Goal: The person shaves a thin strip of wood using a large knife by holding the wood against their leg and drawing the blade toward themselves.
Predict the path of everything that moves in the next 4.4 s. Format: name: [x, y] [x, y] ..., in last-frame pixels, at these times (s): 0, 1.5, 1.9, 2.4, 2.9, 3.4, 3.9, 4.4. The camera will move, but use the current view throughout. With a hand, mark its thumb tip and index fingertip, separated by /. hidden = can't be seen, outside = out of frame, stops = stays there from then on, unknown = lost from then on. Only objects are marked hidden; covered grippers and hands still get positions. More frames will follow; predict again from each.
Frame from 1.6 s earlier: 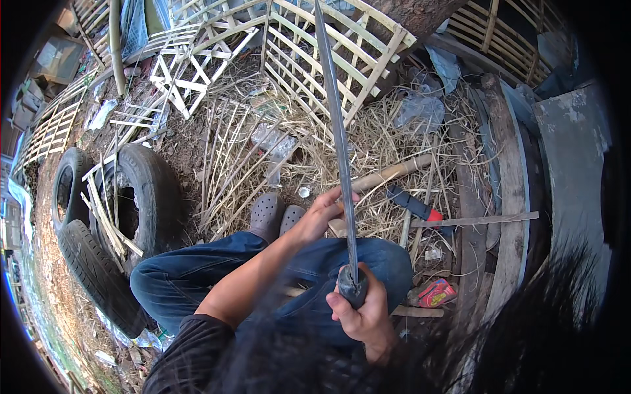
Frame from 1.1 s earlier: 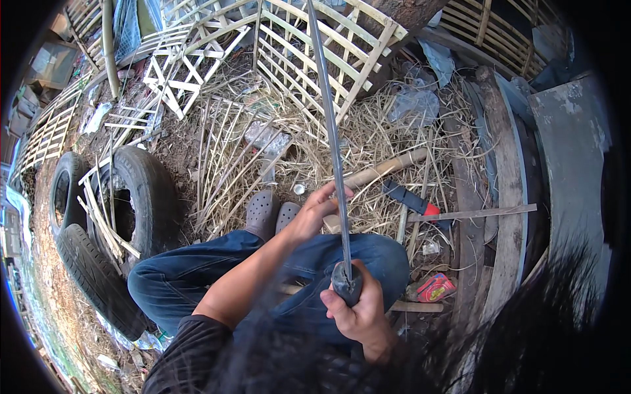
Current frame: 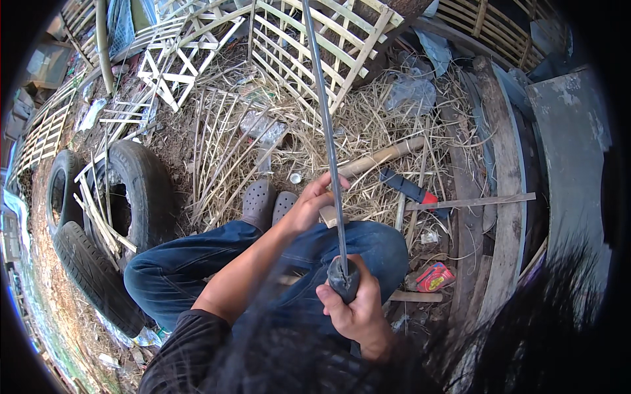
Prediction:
large machete with dark handle: [333, 169] [329, 172] [329, 172] [329, 172] [318, 178] [323, 191] [331, 190] [326, 184]
thin bamboo strip: [328, 212] [326, 211] [326, 211] [326, 211] [322, 214] [324, 224] [328, 220] [326, 218]
right hand: [316, 288]/[329, 271] [319, 289]/[331, 264] [320, 289]/[333, 265] [320, 286]/[333, 262] [318, 295]/[329, 272] [318, 307]/[329, 285] [318, 309]/[330, 286] [316, 299]/[330, 272]

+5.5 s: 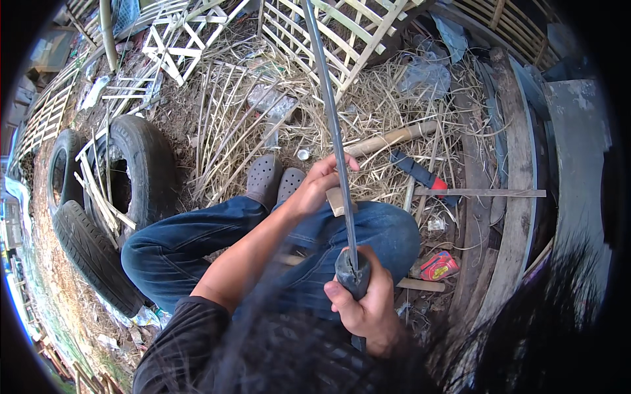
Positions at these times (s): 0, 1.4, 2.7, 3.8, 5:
large machete with dark handle: [339, 158] [342, 155] [395, 133] [374, 140] [414, 128]
thin bamboo strip: [334, 196] [334, 192] [369, 190] [369, 186] [378, 176]
left hand: [343, 180]/[355, 169] [347, 169]/[355, 163] [365, 158]/[377, 160] [368, 167]/[382, 160] [365, 156]/[378, 148]
right hand: [321, 285]/[339, 259] [326, 278]/[339, 251] [353, 275]/[359, 259] [348, 271]/[359, 258] [402, 272]/[393, 260]

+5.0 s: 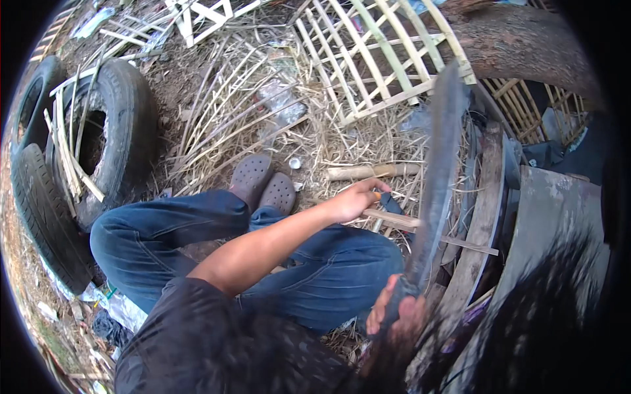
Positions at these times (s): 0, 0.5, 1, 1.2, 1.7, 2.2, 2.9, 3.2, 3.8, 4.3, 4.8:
large machete with dark handle: [437, 197] [451, 194] [461, 196] [456, 186] [468, 168] [400, 155] [423, 157] [397, 165] [380, 158] [391, 151] [390, 142]
thin bamboo strip: [383, 216] [387, 207] [367, 197] [365, 194] [385, 175] [376, 156] [407, 154] [388, 161] [381, 151] [390, 147] [390, 141]
left hand: [378, 197]/[388, 191] [379, 171]/[384, 164] [238, 126]/[241, 121] [221, 110]/[225, 105] [137, 110]/[159, 96] [126, 130]/[136, 121] [130, 140]/[135, 130] [139, 135]/[143, 122] [131, 139]/[137, 127] [105, 142]/[123, 129] [84, 144]/[104, 126]
right hand: [403, 303]/[390, 291] [425, 295]/[399, 280] [427, 305]/[397, 294] [428, 288]/[399, 276] [424, 267]/[399, 259] [386, 214]/[369, 216] [425, 217]/[399, 222] [396, 205]/[375, 214] [381, 202]/[362, 212] [395, 201]/[372, 209] [391, 197]/[366, 203]

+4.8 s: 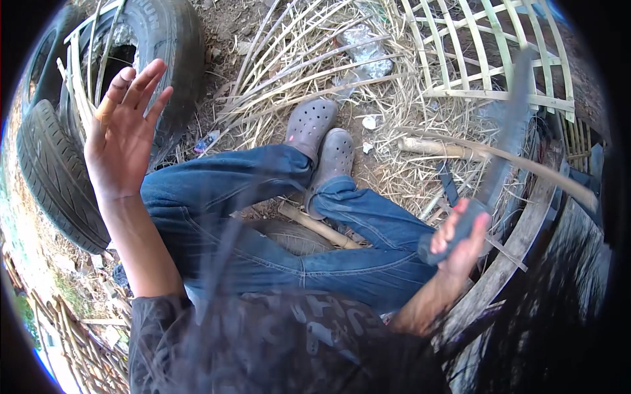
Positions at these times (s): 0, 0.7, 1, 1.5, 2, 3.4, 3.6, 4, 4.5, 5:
large machete with dark handle: [503, 156] [427, 141] [460, 146] [435, 121] [438, 124] [403, 155] [403, 159] [393, 167] [424, 188] [452, 196]
thin bamboo strip: [503, 155] [474, 166] [493, 171] [481, 129] [481, 180] [468, 184] [465, 176] [411, 201] [365, 221] [359, 221]
left hand: [97, 101]/[131, 68] [109, 93]/[144, 62] [98, 105]/[127, 75] [100, 114]/[138, 76] [96, 123]/[129, 83] [112, 113]/[139, 74] [107, 119]/[128, 81] [119, 108]/[135, 77] [293, 212]/[309, 177] [338, 262]/[373, 255]
right hand: [488, 214]/[460, 208] [416, 170]/[402, 183] [452, 192]/[430, 196] [431, 154]/[413, 161] [421, 158]/[403, 163] [403, 178]/[386, 191] [405, 183]/[387, 196] [392, 187]/[377, 201] [397, 226]/[401, 233] [421, 235]/[422, 234]

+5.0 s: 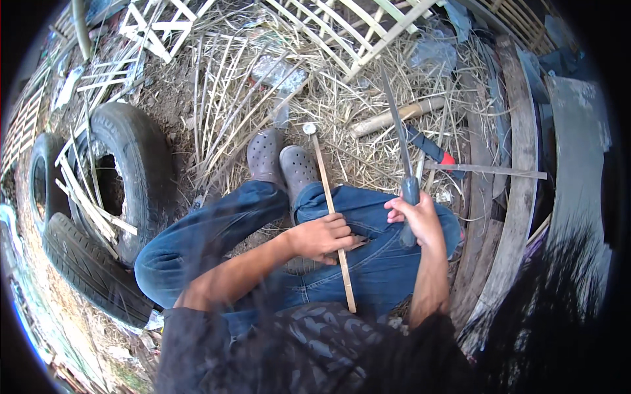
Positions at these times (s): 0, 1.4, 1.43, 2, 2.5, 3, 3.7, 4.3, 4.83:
large machete with dark handle: [403, 148] [417, 100] [417, 96] [299, 159] [286, 192] [349, 136] [264, 153] [527, 111] [284, 164]
thin bamboo strip: [332, 217] [287, 201] [286, 204] [342, 153] [359, 162] [333, 164] [332, 130] [287, 159] [349, 154]
left hand: [332, 262]/[359, 241] [176, 284]/[216, 266] [191, 286]/[222, 271] [299, 249]/[287, 254] [305, 263]/[278, 270] [264, 269]/[249, 271] [283, 254]/[252, 253] [241, 288]/[227, 287] [274, 284]/[268, 271]
right hand: [394, 201]/[396, 199] [348, 147]/[360, 140] [345, 148]/[357, 141] [358, 227]/[379, 212] [359, 229]/[387, 204] [409, 190]/[438, 175] [339, 204]/[372, 181] [520, 148]/[523, 151] [360, 219]/[391, 195]

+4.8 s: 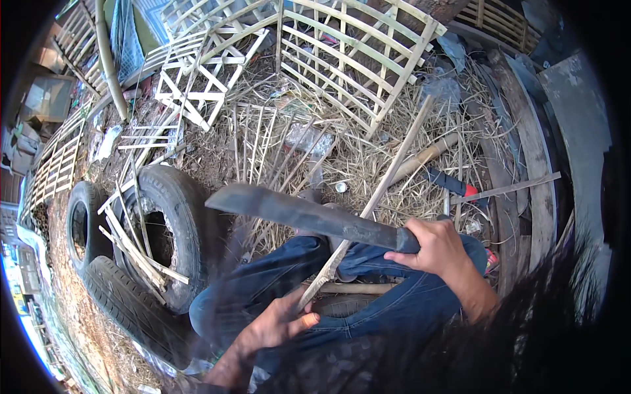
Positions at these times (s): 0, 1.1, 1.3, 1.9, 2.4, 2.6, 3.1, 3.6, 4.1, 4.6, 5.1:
large machete with dark handle: [320, 219] [380, 171] [398, 157] [420, 139] [511, 150] [447, 147] [282, 196] [321, 194] [470, 114] [350, 135] [339, 169]
thin bamboo strip: [373, 204] [374, 211] [376, 208] [378, 218] [349, 174] [347, 177] [370, 163] [372, 186] [359, 190] [342, 164] [370, 179]
left hand: [319, 318]/[313, 309] [322, 320]/[320, 299] [327, 314]/[327, 290] [313, 329]/[303, 309] [296, 299]/[280, 294] [302, 276]/[281, 274] [306, 269]/[283, 267] [308, 281]/[286, 277] [286, 278]/[262, 276] [300, 283]/[275, 283] [310, 309]/[287, 295]
right hand: [388, 256]/[412, 232] [434, 208]/[455, 197] [436, 212]/[457, 202] [452, 201]/[472, 192] [504, 195]/[506, 201] [456, 224]/[461, 227] [347, 245]/[377, 222] [386, 231]/[418, 214] [486, 167]/[504, 170] [408, 230]/[435, 210] [403, 212]/[430, 192]

